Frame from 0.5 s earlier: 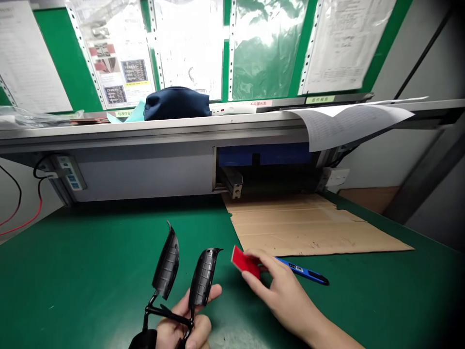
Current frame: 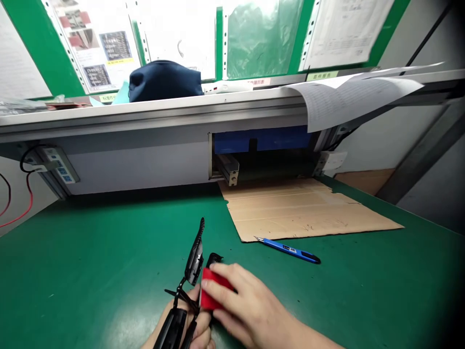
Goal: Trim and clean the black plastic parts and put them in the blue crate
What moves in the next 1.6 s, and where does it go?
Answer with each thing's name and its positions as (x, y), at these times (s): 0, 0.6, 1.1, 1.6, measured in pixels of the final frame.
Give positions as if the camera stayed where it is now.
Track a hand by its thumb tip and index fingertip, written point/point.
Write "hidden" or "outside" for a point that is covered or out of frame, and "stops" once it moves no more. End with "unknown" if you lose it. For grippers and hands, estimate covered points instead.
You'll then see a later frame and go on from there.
red rectangular pad: (215, 290) (214, 301) (225, 275) (215, 300)
left hand: (201, 285)/(209, 303) (202, 288)/(193, 328) (201, 286)/(189, 338) (202, 288)/(197, 330)
right hand: (223, 306)/(204, 287) (228, 302)/(208, 292) (232, 293)/(214, 282) (229, 304)/(207, 297)

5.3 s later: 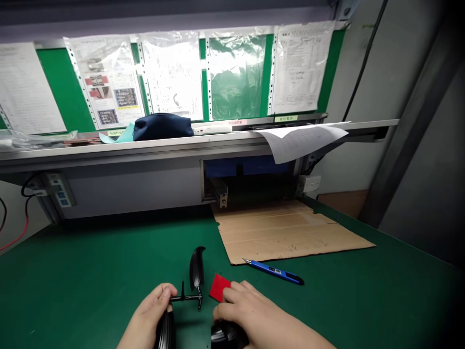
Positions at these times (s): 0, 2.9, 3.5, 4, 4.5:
blue utility knife: (275, 271) (275, 271) (251, 254) (238, 290) (252, 293)
bunch of black molded plastic parts: (182, 302) (195, 331) (189, 326) (196, 345) outside
left hand: (172, 283)/(175, 294) (194, 316)/(214, 312) (188, 297)/(199, 301) (202, 325)/outside (208, 332)/outside

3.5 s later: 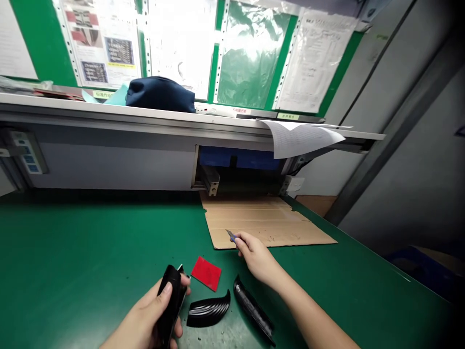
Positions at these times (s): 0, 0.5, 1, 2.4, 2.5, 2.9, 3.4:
blue utility knife: (235, 239) (226, 272) (234, 275) (241, 265) (243, 264) (241, 270) (209, 285)
bunch of black molded plastic parts: (171, 302) (177, 320) (180, 326) (178, 319) stops
left hand: (172, 275)/(182, 280) (185, 302)/(185, 331) (192, 309)/(198, 335) unknown
right hand: (235, 240)/(233, 247) (201, 298)/(191, 287) (186, 309)/(207, 306) (197, 306)/(207, 282) (196, 306)/(208, 281) (191, 303)/(211, 295) (202, 308)/(210, 301)

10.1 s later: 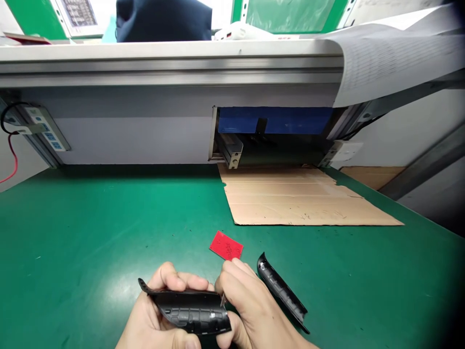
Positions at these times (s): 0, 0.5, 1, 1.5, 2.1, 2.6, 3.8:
blue utility knife: (225, 296) (242, 315) (295, 279) (245, 303) (262, 272) (272, 277) (268, 307)
curved black plastic shell: (187, 310) (187, 307) (189, 293) (187, 292) (158, 290) (154, 298) hidden
curved black plastic shell: (282, 291) (282, 291) (263, 274) (205, 294) (194, 292) (195, 305) hidden
left hand: (197, 338)/(176, 293) (202, 336)/(178, 289) (201, 283)/(200, 271) (208, 303)/(208, 275) (178, 305)/(185, 265) (182, 321)/(183, 279) unknown
right hand: (226, 328)/(228, 314) (242, 328)/(250, 317) (281, 289)/(293, 294) (226, 312)/(221, 311) (237, 332)/(225, 283) (247, 312)/(242, 303) outside/(263, 321)

